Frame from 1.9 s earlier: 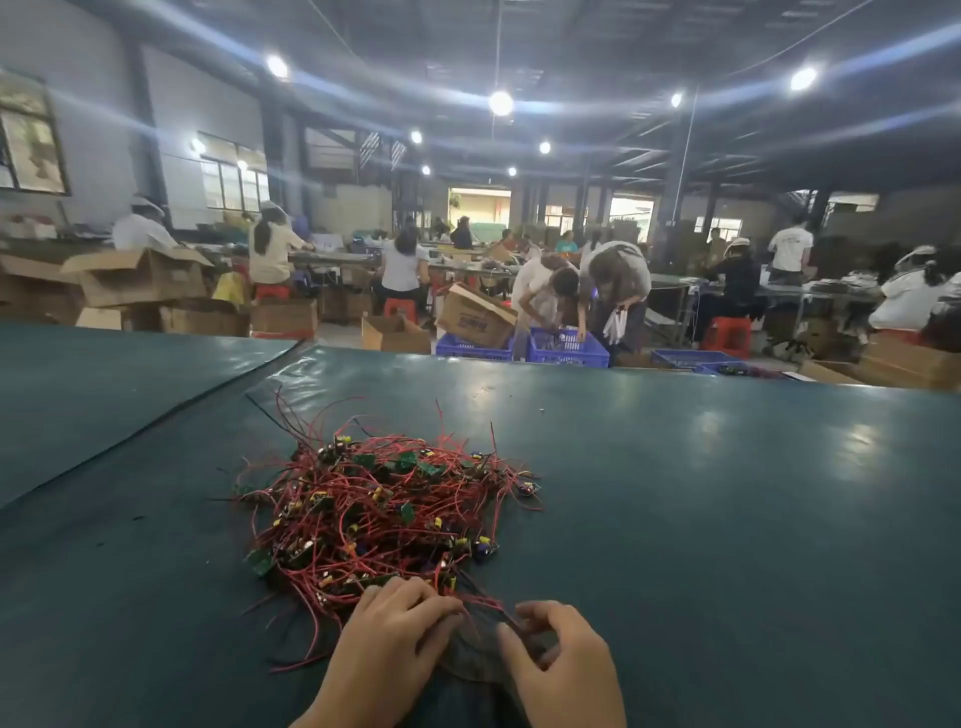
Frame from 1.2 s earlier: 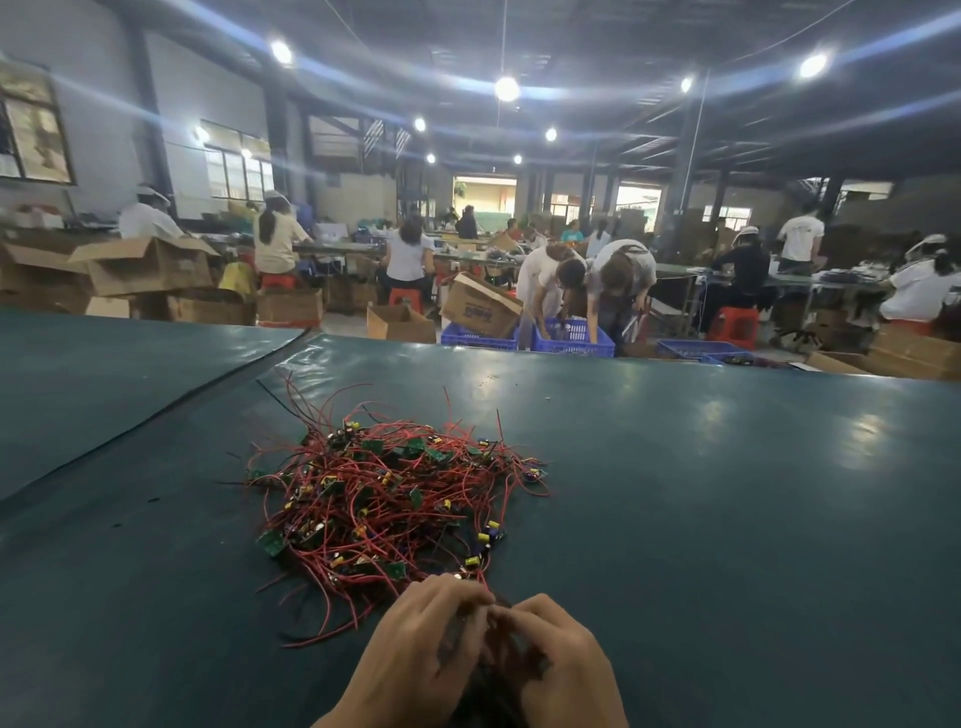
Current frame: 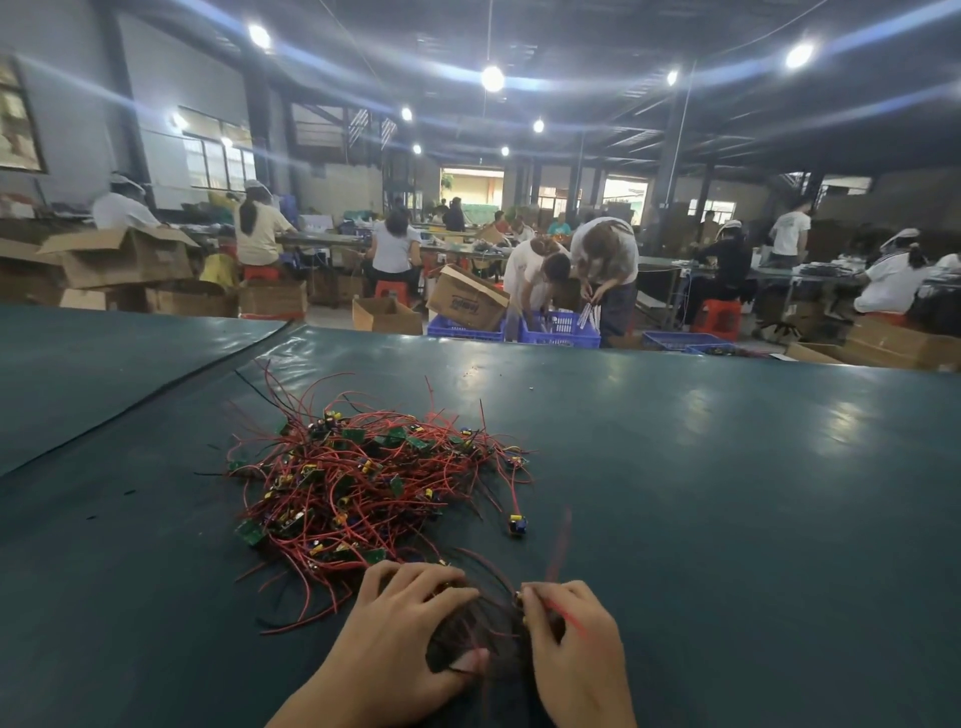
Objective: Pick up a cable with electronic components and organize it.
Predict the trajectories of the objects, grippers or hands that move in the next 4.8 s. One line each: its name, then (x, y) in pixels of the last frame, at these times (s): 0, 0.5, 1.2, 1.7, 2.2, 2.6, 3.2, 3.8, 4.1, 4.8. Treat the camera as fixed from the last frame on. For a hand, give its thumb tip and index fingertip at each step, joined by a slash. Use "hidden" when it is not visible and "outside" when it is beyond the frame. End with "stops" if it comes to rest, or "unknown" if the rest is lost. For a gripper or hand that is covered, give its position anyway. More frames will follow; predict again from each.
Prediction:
small circuit board with red and black wires: (524, 603) (552, 567) (444, 566) (463, 591) (470, 582) (474, 580) (450, 562) (484, 603) (470, 593) (462, 593)
left hand: (491, 668)/(483, 610) (477, 654)/(480, 571) (447, 569)/(449, 550) (474, 591)/(468, 575) (463, 581)/(464, 565) (466, 576)/(466, 559) (437, 560)/(447, 540) (478, 573)/(497, 563) (502, 588)/(502, 623) (468, 569)/(473, 623)
right hand: (522, 593)/(514, 592) (559, 567)/(554, 564) (471, 595)/(464, 612) (477, 576)/(458, 587) (559, 555)/(544, 560) (586, 550)/(571, 555) (596, 548)/(577, 552) (491, 568)/(466, 586) (491, 570)/(458, 581) (566, 555)/(544, 556)

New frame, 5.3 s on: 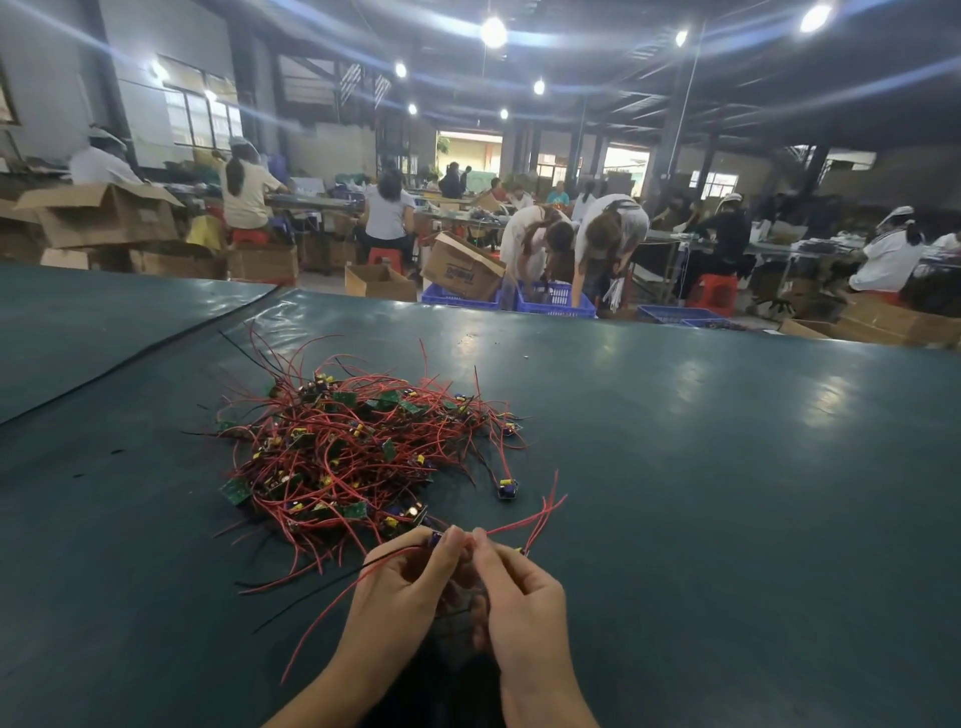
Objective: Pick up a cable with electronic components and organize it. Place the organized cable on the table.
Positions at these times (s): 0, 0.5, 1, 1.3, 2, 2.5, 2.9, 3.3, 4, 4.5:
small circuit board with red and black wires: (443, 540) (601, 535) (668, 555) (670, 565) (678, 570) stops
small circuit board with red and black wires: (517, 558) (517, 558) (517, 558) (517, 558) (516, 567) (515, 518) (461, 544) (458, 536) (477, 553) (460, 559)
left hand: (460, 535)/(471, 557) (472, 588)/(482, 552) (474, 592)/(482, 564) (489, 617)/(485, 562) (472, 579)/(471, 582) (510, 611)/(515, 543) (452, 539)/(475, 543) (457, 546)/(466, 536) (476, 551)/(479, 601) (471, 545)/(463, 609)
right hand: (465, 533)/(444, 547) (617, 504)/(596, 518) (649, 551)/(681, 511) (637, 549)/(680, 509) (507, 564)/(500, 518) (508, 531)/(518, 498) (469, 584)/(453, 515) (473, 540)/(462, 545) (477, 542)/(457, 553) (566, 521)/(554, 520)

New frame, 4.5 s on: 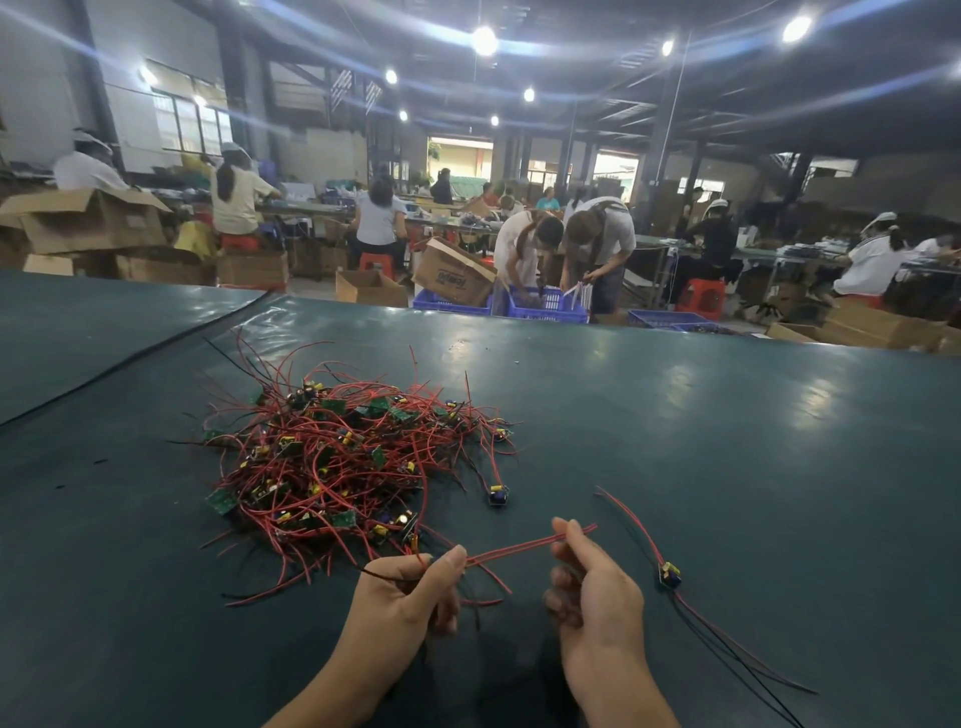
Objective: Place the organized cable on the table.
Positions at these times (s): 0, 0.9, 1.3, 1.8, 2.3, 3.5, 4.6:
small circuit board with red and black wires: (451, 566) (453, 563) (436, 551) (433, 560) (455, 600) (471, 557) (451, 578)
left hand: (461, 552)/(453, 617) (464, 550)/(452, 613) (453, 545)/(466, 578) (435, 528)/(449, 594) (462, 556)/(485, 628) (449, 544)/(485, 586) (453, 554)/(471, 607)
right hand: (557, 527)/(545, 526) (488, 537)/(477, 553) (556, 515)/(543, 519) (503, 523)/(466, 544) (440, 562)/(429, 578) (486, 529)/(480, 564) (517, 531)/(522, 547)

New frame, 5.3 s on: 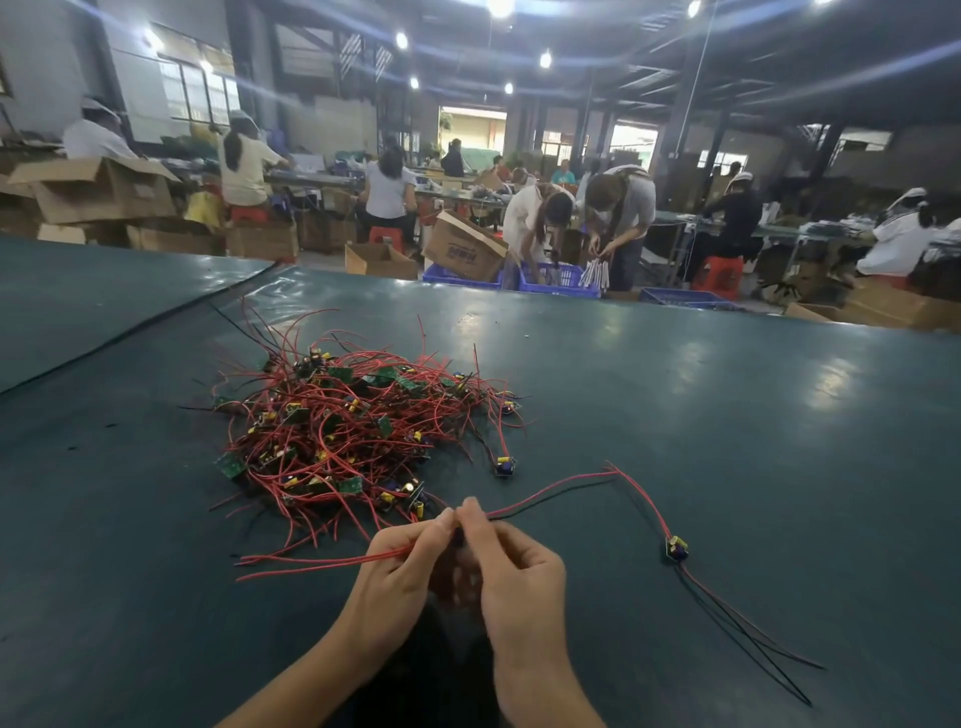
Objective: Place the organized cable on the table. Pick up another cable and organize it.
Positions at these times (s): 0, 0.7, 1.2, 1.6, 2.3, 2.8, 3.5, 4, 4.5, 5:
small circuit board with red and black wires: (453, 536) (450, 531) (599, 526) (644, 551) (658, 563) stops
small circuit board with red and black wires: (503, 467) (503, 467) (503, 467) (503, 467) (498, 463) (508, 494) (472, 566) (482, 557) (487, 544) (480, 533)
left hand: (456, 512)/(484, 564) (449, 512)/(472, 566) (424, 499)/(452, 553) (425, 505)/(452, 563) (430, 507)/(451, 569) (432, 511)/(453, 572) (460, 520)/(476, 532) (481, 530)/(490, 545) (498, 552)/(495, 535) (474, 532)/(477, 527)
right hand: (462, 500)/(441, 536) (489, 486)/(469, 529) (612, 512)/(581, 513) (616, 527)/(605, 524) (472, 474)/(483, 446) (509, 487)/(498, 485) (479, 540)/(471, 536) (515, 512)/(500, 513) (497, 516)/(484, 526) (586, 498)/(578, 498)

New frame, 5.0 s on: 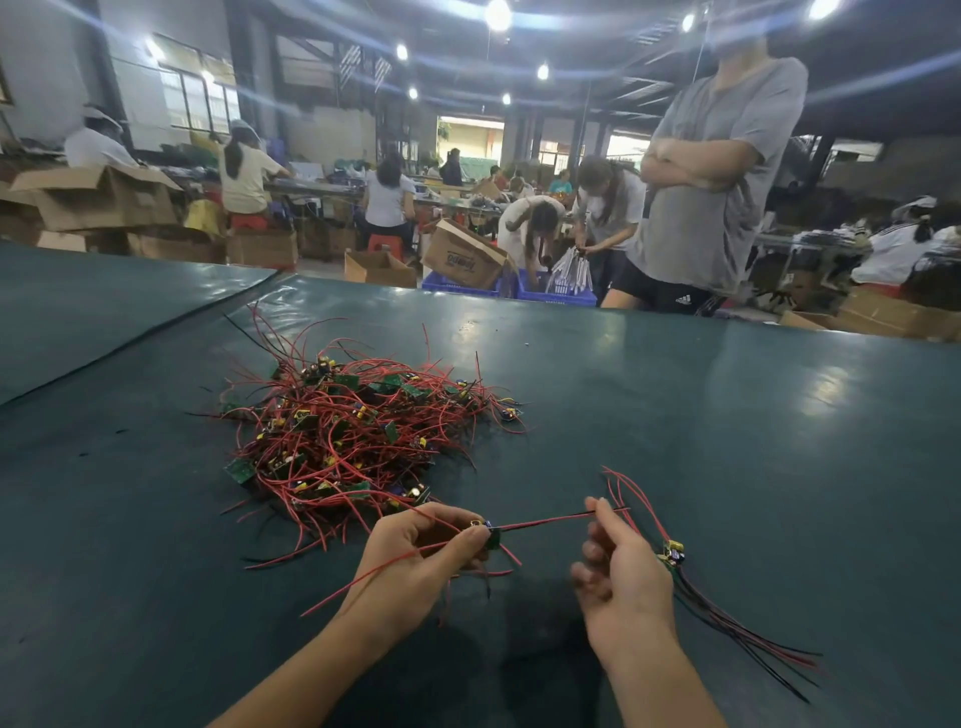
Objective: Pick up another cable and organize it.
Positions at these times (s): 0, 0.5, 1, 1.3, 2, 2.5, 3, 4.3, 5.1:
small circuit board with red and black wires: (486, 536) (475, 525) (484, 531) (454, 503) (490, 534) (489, 543) (487, 527) (645, 520) (637, 577)
left hand: (480, 535)/(483, 530) (473, 523)/(476, 516) (473, 525)/(481, 521) (446, 496)/(464, 494) (491, 553)/(507, 535) (499, 535)/(502, 542) (485, 521)/(493, 535) (469, 557)/(475, 537) (358, 529)/(371, 506)
right hand: (588, 502)/(580, 502) (518, 500)/(485, 522) (601, 497)/(589, 494) (627, 499)/(586, 491) (522, 502)/(498, 516) (495, 520)/(480, 536) (596, 487)/(596, 504) (663, 479)/(625, 492) (524, 548)/(529, 527)

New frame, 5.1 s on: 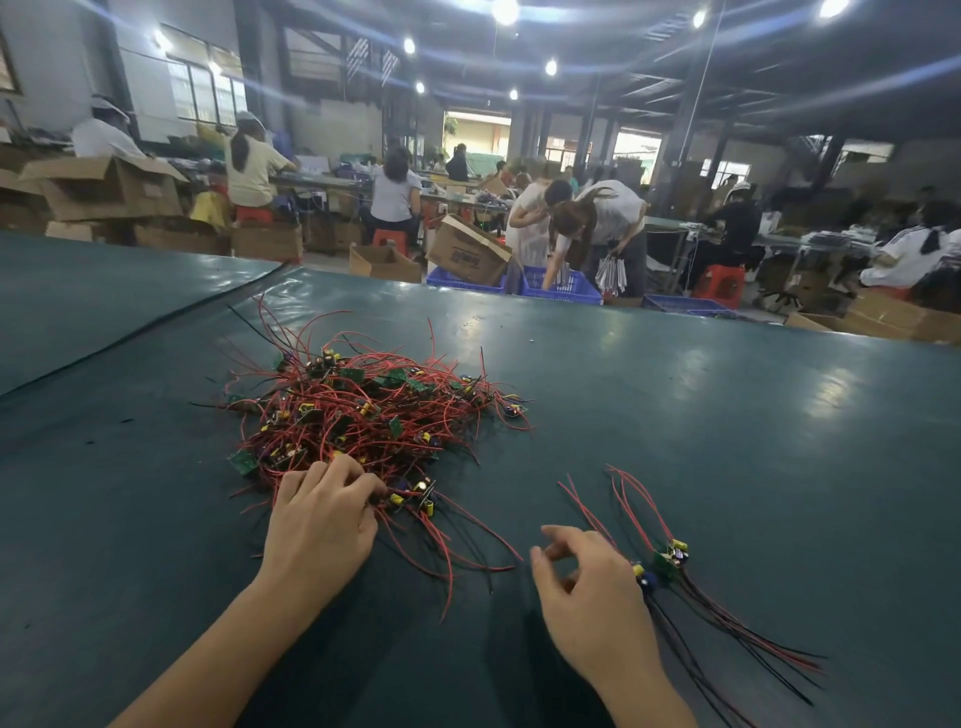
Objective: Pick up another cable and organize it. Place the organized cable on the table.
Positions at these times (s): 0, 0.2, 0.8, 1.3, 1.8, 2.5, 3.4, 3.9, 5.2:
small circuit board with red and black wires: (375, 492) (376, 493) (419, 445) (449, 498) (489, 535) (484, 543) (493, 548) (486, 544) (472, 511)
left hand: (363, 523)/(376, 501) (365, 521)/(376, 496) (419, 462)/(423, 437) (441, 498)/(438, 483) (482, 538)/(469, 535) (487, 535)/(492, 550) (494, 535)/(490, 584) (494, 540)/(495, 566) (461, 510)/(488, 499)
right hand: (530, 546)/(534, 525) (530, 547)/(534, 527) (498, 546)/(499, 528) (500, 526)/(500, 549) (504, 521)/(488, 532) (490, 531)/(475, 525) (580, 506)/(575, 505) (482, 520)/(467, 528) (499, 517)/(472, 530)

